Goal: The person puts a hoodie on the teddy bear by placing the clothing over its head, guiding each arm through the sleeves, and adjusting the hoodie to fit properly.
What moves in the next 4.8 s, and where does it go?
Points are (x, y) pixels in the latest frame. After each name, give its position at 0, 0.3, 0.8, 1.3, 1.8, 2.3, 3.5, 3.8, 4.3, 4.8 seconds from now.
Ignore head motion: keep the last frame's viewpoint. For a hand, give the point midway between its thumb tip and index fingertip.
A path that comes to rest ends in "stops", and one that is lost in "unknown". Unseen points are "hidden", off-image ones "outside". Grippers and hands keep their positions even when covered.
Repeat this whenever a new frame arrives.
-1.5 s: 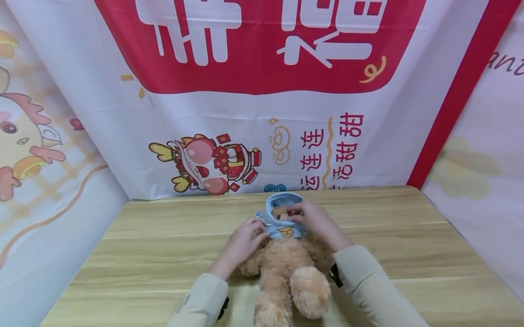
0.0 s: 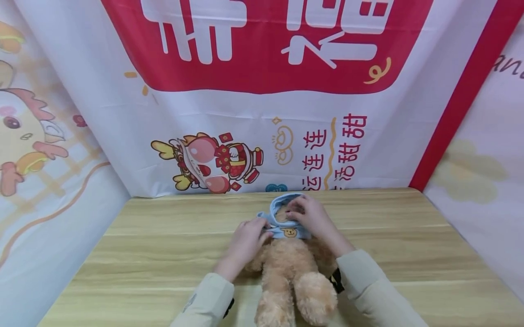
tan teddy bear: (289, 259) (290, 258) (286, 253) (287, 253) (285, 253) stops
left hand: (268, 230) (267, 234) (273, 231) (278, 237) (276, 239) (270, 237) (269, 242) (270, 239) (274, 234) (283, 233)
right hand: (286, 212) (301, 233) (297, 232) (301, 243) (302, 241) (302, 232) (299, 240) (303, 238) stops

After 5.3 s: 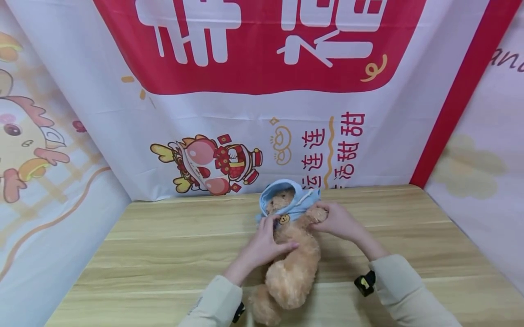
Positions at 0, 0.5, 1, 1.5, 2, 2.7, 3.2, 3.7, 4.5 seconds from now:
tan teddy bear: (295, 247) (305, 245) (300, 246) (285, 244) (278, 242) (287, 237) (289, 240) (296, 246) (297, 251)
light blue toy hoodie: (290, 207) (292, 197) (287, 193) (270, 191) (259, 194) (256, 201) (256, 204) (261, 206) (267, 205)
left hand: (285, 227) (289, 227) (279, 219) (278, 212) (274, 219) (276, 220) (278, 223) (287, 233) (285, 234)
right hand: (305, 223) (302, 213) (299, 211) (283, 220) (285, 229) (290, 224) (290, 223) (291, 202) (287, 211)

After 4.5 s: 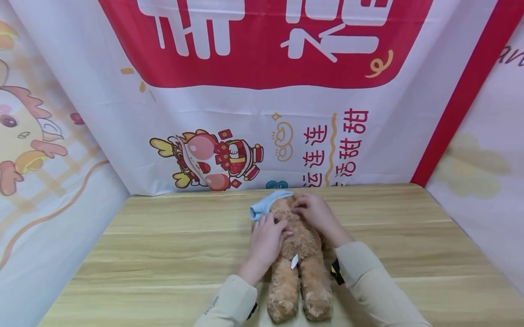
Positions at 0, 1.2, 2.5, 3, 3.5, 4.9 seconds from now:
light blue toy hoodie: (268, 203) (277, 201) (285, 208) (287, 209) (291, 210) (294, 216)
left hand: (286, 232) (285, 217) (286, 218) (287, 220) (285, 211) (284, 217)
right hand: (288, 209) (290, 207) (294, 223) (293, 205) (293, 210) (299, 213)

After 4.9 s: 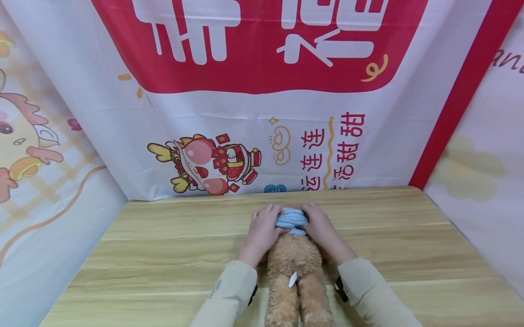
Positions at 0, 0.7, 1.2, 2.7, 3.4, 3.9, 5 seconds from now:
light blue toy hoodie: (292, 220) (292, 221) (293, 222) (298, 228) stops

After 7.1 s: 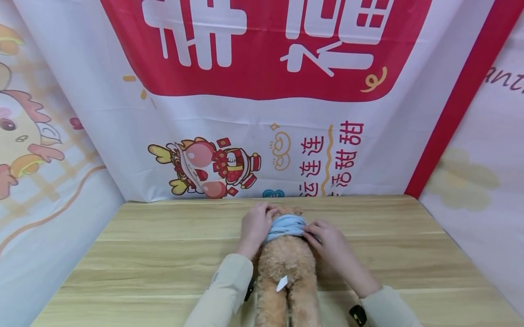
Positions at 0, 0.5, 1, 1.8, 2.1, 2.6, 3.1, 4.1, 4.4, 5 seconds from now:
tan teddy bear: (287, 263) (281, 259) (285, 260) (286, 261) (286, 261) (282, 260) (279, 253) stops
left hand: (273, 209) (262, 207) (274, 226) (273, 230) (274, 248) (271, 254) (268, 244) (272, 242) (267, 242) (266, 242)
right hand: (298, 232) (291, 238) (298, 232) (288, 241) (293, 253) (289, 257) (291, 251) (297, 240) (294, 232) (291, 242)

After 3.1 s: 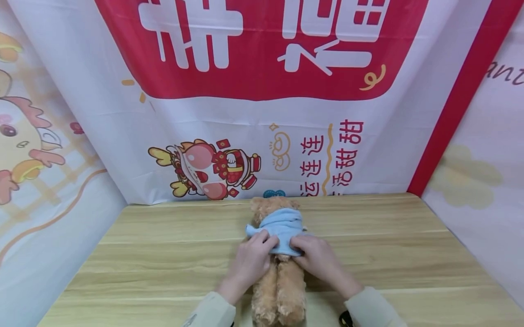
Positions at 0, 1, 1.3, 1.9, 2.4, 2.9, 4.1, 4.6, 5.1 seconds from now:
tan teddy bear: (279, 254) (279, 253) (278, 253) (277, 253) (279, 252) (287, 249) stops
light blue toy hoodie: (280, 231) (278, 225) (276, 225) (277, 226) (279, 225) (283, 224) (286, 219) stops
left hand: (268, 245) (272, 243) (268, 243) (267, 243) (270, 240) (277, 239) (275, 236) (262, 239) (268, 240)
right hand: (292, 252) (298, 240) (294, 232) (292, 242) (299, 245) (306, 239) (288, 234) stops

